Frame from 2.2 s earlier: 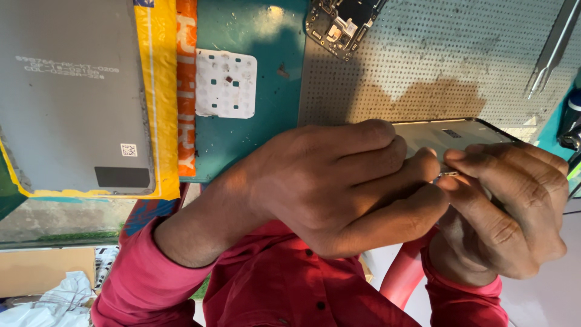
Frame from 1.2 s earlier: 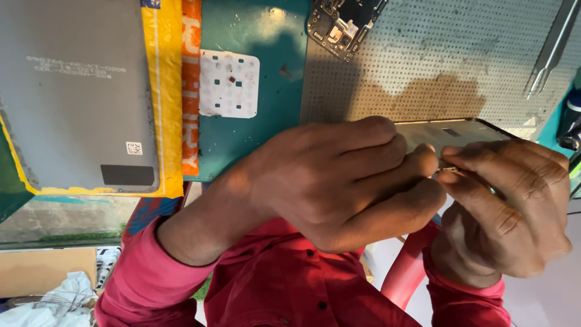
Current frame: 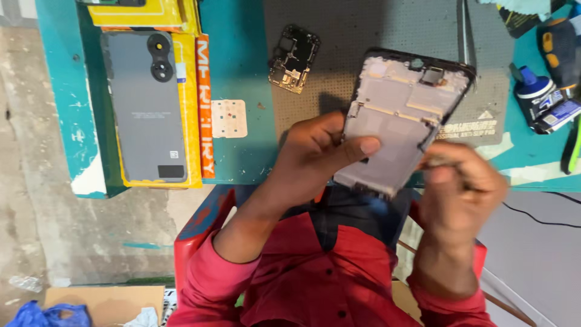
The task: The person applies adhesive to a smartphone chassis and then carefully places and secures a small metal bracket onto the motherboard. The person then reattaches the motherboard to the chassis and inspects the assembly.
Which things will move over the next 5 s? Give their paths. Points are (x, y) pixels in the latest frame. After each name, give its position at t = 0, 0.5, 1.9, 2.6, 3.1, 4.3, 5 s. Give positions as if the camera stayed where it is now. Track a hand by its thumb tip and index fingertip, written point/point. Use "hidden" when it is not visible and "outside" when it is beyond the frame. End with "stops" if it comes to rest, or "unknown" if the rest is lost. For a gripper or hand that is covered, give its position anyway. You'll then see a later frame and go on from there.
smartphone chassis: (402, 123) (420, 162) (413, 159) stops
left hand: (367, 146)/(372, 138) (383, 165)/(401, 160) (378, 170)/(395, 165) (377, 172)/(392, 167) stops
right hand: (436, 162)/(435, 144) (463, 183)/(492, 73) (443, 183)/(474, 92) (441, 184)/(470, 102) (441, 183)/(469, 104) (435, 192)/(471, 98) (433, 193)/(466, 101)

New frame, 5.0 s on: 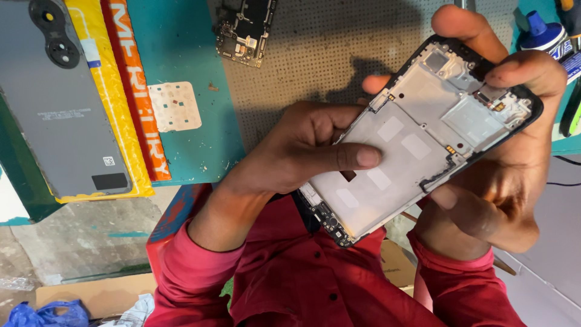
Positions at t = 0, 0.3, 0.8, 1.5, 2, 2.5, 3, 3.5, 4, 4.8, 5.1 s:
smartphone chassis: (418, 140) (415, 140) (407, 107) (406, 96) (398, 100) (384, 98) (399, 96) (450, 141) (466, 192) (464, 221) (459, 228)
left hand: (371, 156)/(387, 148) (372, 157)/(383, 151) (368, 131)/(379, 116) (375, 128)/(380, 109) (375, 134)/(382, 114) (373, 133)/(382, 111) (375, 141)/(374, 128) (384, 173)/(386, 149) (401, 197)/(402, 173) (414, 212)/(401, 178) (404, 206)/(402, 180)
right hand: (445, 187)/(500, 61) (448, 185)/(501, 55) (441, 153)/(472, 72) (436, 143)/(477, 126) (437, 137)/(481, 118) (431, 136)/(467, 121) (442, 127)/(485, 94) (466, 130)/(480, 110) (464, 142)/(470, 128) (443, 167)/(459, 142) (437, 164)/(453, 146)

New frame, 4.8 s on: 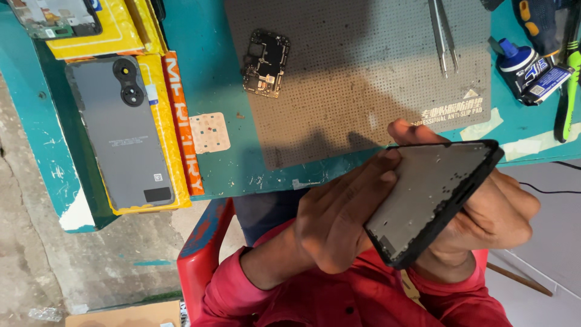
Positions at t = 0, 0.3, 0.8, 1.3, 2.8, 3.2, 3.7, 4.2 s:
smartphone chassis: (430, 197) (429, 205) (377, 150) (379, 152) (372, 129) (357, 115) (372, 108) (374, 112)
left hand: (394, 195)/(379, 167) (387, 192)/(382, 170) (368, 181)/(368, 165) (365, 177)/(371, 161) (360, 160)/(359, 154) (344, 146)/(343, 136) (338, 136)/(341, 129) (332, 134)/(328, 140)
right hand: (409, 157)/(423, 141) (407, 157)/(421, 145) (441, 163)/(442, 146) (436, 171)/(436, 158) (427, 121)/(408, 127) (394, 146)/(391, 136) (400, 146)/(400, 135) (398, 149)/(400, 139)

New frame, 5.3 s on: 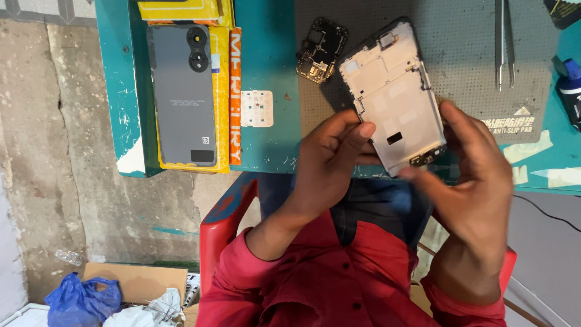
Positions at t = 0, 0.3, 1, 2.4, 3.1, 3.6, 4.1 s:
smartphone chassis: (393, 98) (389, 104) (394, 91) (399, 78) (383, 85) stops
black motherboard: (321, 50) (321, 50) (318, 49) (329, 41) (356, 86) (398, 106) (395, 97)
left hand: (363, 128)/(377, 128) (362, 137)/(372, 128) (310, 84)/(297, 50) (308, 46)/(303, 46) (326, 106)/(322, 89) (356, 126)/(357, 117) (341, 128)/(345, 108)
right hand: (402, 172)/(448, 104) (384, 169)/(457, 97) (423, 142)/(468, 47) (426, 135)/(481, 44) (421, 137)/(497, 55) (384, 153)/(454, 61) (376, 137)/(405, 88)

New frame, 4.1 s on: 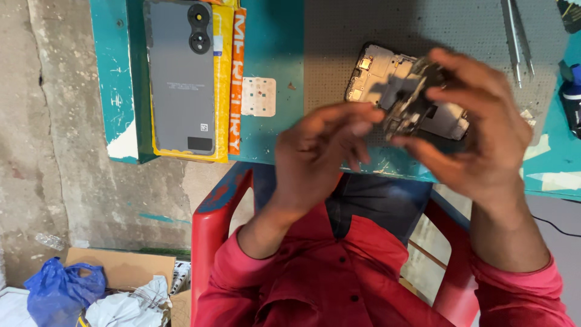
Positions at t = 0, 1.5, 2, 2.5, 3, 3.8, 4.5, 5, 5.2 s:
smartphone chassis: (404, 91) (401, 74) (428, 84) (429, 89) stops
black motherboard: (415, 97) (408, 37) outside (417, 1) stops
white plastic parts bowl: hidden hidden hidden outside outside (540, 25) (524, 32) stops
left hand: (358, 129)/(363, 107) (349, 99)/(345, 59) (360, 101)/(359, 59) (359, 108)/(361, 63) (360, 108)/(363, 67) (360, 104)/(366, 65) (360, 103)/(366, 63) (363, 103)/(362, 67) (361, 103)/(363, 67)
right hand: (392, 140)/(434, 91) (386, 80)/(427, 16) (403, 34)/outside outside outside (539, 88)/(571, 72) outside outside outside

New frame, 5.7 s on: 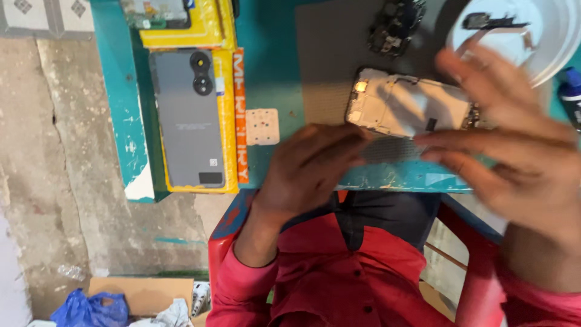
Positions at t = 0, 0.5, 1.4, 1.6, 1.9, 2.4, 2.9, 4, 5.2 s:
smartphone chassis: (411, 105) (411, 105) (411, 105) (410, 96) (409, 97) (409, 98) (407, 99) (406, 100) (394, 108)
black motherboard: (398, 24) (398, 24) (398, 24) (398, 24) (398, 24) (398, 24) (398, 24) (398, 24) (372, 40)
small metal phone component: hidden (384, 156) (376, 130) (357, 119) (354, 115) (351, 119) hidden (345, 114) (345, 114)
left hand: (360, 162)/(362, 139) (371, 170)/(373, 154) (328, 136)/(338, 115) (326, 131)/(340, 100) (330, 132)/(340, 103) (335, 132)/(342, 104) (328, 134)/(339, 99) (329, 132)/(336, 99) (321, 126)/(330, 99)
right hand: (443, 162)/(436, 142) (385, 163)/(378, 146) (383, 137)/(385, 130) (363, 120)/(363, 114) (357, 116)/(359, 113) (354, 118)/(356, 112) (362, 133)/(371, 121) (358, 136)/(363, 114) (399, 82)/outside

